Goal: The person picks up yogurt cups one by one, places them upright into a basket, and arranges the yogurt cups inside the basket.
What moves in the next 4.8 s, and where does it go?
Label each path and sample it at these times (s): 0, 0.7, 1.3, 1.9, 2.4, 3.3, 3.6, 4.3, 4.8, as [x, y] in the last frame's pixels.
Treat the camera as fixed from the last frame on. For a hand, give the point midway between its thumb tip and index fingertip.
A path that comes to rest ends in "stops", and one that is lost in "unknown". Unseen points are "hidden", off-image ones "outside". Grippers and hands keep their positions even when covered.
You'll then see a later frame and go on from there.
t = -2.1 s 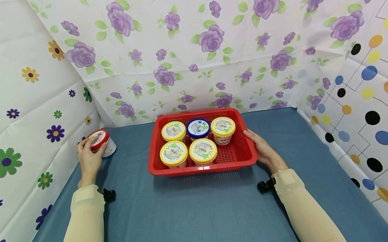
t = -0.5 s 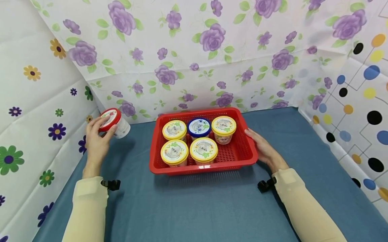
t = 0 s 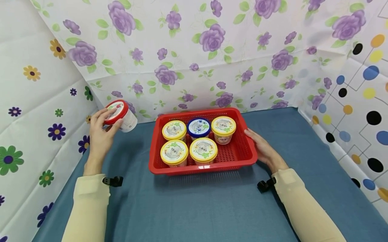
white yogurt cup with red lid: [121, 116] [133, 111] [150, 103] [164, 103] [174, 103] [193, 105] [198, 106] [209, 111] [218, 118]
left hand: [119, 115] [131, 111] [146, 104] [161, 103] [170, 102] [189, 106] [195, 107] [206, 112] [214, 118]

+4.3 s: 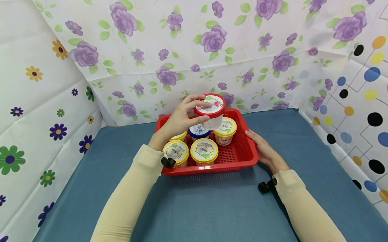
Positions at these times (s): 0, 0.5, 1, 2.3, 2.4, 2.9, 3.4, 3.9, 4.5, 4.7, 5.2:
white yogurt cup with red lid: [210, 112] [219, 118] [225, 124] [234, 141] [234, 142] [235, 146] [234, 146] [232, 150] stops
left hand: [207, 112] [215, 118] [220, 122] [231, 138] [231, 139] [233, 143] [230, 145] [227, 149] stops

